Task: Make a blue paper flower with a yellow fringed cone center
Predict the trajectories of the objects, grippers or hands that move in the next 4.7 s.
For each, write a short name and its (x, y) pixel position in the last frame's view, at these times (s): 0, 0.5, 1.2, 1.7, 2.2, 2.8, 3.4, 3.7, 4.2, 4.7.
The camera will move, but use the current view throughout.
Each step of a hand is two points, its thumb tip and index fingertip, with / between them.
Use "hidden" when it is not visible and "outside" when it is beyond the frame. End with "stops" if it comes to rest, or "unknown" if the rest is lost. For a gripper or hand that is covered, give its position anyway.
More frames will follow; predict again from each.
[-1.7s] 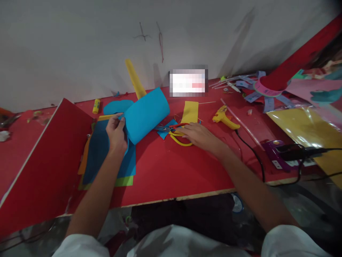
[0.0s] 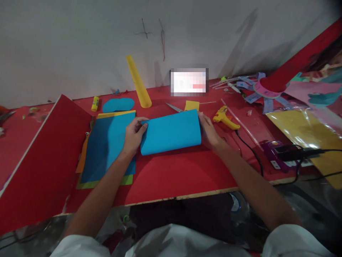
right hand: (199, 112)/(185, 114) (204, 109)/(188, 106) (183, 129)/(190, 102) (187, 121)/(185, 113) (190, 120)/(188, 116) (190, 121)/(186, 117) (191, 118)/(189, 114) (191, 118)/(189, 117) (189, 121)/(189, 115) (191, 118)/(188, 117)

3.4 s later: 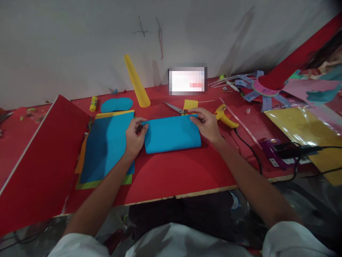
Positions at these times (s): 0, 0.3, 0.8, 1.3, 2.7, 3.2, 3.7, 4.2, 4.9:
blue paper sheet: (173, 134) (172, 134) (172, 134) (172, 135) (172, 143) (172, 143) (172, 142) (171, 142) (174, 145)
left hand: (148, 124)/(145, 122) (148, 124)/(146, 121) (148, 124)/(146, 121) (148, 124)/(146, 122) (151, 133)/(151, 132) (151, 131)/(153, 128) (153, 133)/(157, 134) (167, 135)/(161, 133) (170, 150)/(168, 140)
right hand: (189, 117)/(188, 113) (189, 117)/(187, 116) (187, 120)/(187, 114) (189, 117)/(186, 116) (185, 129)/(182, 126) (187, 128)/(181, 127) stops

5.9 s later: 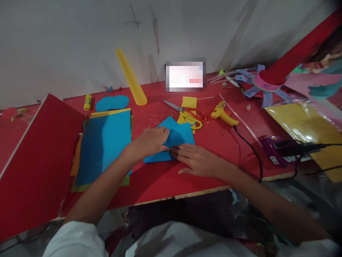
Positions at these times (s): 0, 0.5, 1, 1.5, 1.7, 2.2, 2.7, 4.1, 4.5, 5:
left hand: (167, 148)/(165, 137) (167, 148)/(165, 136) (167, 148)/(165, 137) (166, 147)/(167, 134) (165, 143)/(166, 140) (179, 176)/(176, 157) (160, 188)/(154, 168) (167, 148)/(166, 134) stops
right hand: (177, 173)/(170, 155) (180, 188)/(173, 164) (180, 173)/(180, 169) (172, 133)/(163, 127) (172, 135)/(165, 125) (171, 134)/(165, 122) (171, 134)/(165, 123) (172, 147)/(162, 135) (185, 152)/(169, 141) (207, 151)/(184, 140)

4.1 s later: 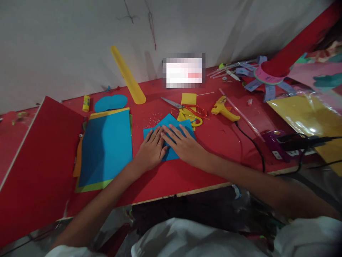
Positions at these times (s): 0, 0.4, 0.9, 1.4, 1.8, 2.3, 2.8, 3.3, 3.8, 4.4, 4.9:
blue paper sheet: (169, 145) (169, 142) (172, 141) (169, 137) (172, 129) (173, 128) (176, 124) (169, 119) (175, 126) (156, 117) (173, 112)
left hand: (167, 146)/(166, 132) (168, 147)/(168, 131) (168, 146)/(167, 131) (182, 155)/(182, 151) (176, 135)/(177, 135) (173, 116)/(175, 116) (175, 116)/(176, 117) (121, 80)/(128, 86) (167, 114)/(170, 118) (148, 106)/(150, 113) (161, 101)/(155, 106)
right hand: (172, 145)/(162, 134) (186, 150)/(170, 140) (208, 148)/(184, 137) (181, 119)/(167, 115) (193, 106)/(175, 120) (180, 119)/(177, 123) (188, 114)/(182, 120) (198, 103)/(194, 114) (188, 116)/(183, 114) (200, 102)/(198, 106) (192, 105)/(191, 115)

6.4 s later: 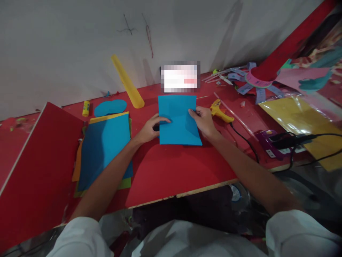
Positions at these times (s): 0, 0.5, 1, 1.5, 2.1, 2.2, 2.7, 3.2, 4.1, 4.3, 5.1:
blue paper sheet: (179, 121) (173, 115) (171, 116) (173, 122) stops
left hand: (168, 130)/(170, 122) (165, 124)/(164, 127) (162, 118)/(159, 121) (160, 117)/(157, 104) (159, 117)/(158, 113) (159, 117)/(158, 114) (158, 116)/(157, 114) (158, 116)/(156, 114) (157, 115)/(154, 114) (158, 115)/(155, 112) (159, 116)/(158, 113)

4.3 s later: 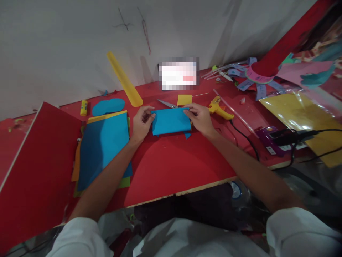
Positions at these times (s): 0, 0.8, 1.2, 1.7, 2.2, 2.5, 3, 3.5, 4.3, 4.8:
blue paper sheet: (172, 121) (172, 122) (172, 123) (169, 131) (177, 131) (177, 127) (177, 126) (177, 126) (178, 126) (178, 129)
left hand: (156, 114)/(154, 110) (157, 115)/(156, 112) (160, 116)/(157, 109) (161, 121)/(164, 110) (169, 121)/(162, 116) (172, 116)/(162, 114) (169, 114)/(157, 116) (168, 112)/(156, 109) (168, 112)/(157, 114) (172, 114)/(157, 125)
right hand: (183, 109)/(182, 110) (182, 111)/(181, 111) (181, 112)/(183, 115) (174, 127)/(184, 128) (173, 121)/(188, 127) (177, 116)/(190, 125) (178, 115)/(191, 124) (177, 115)/(192, 124) (179, 116)/(192, 124) (177, 117)/(188, 125)

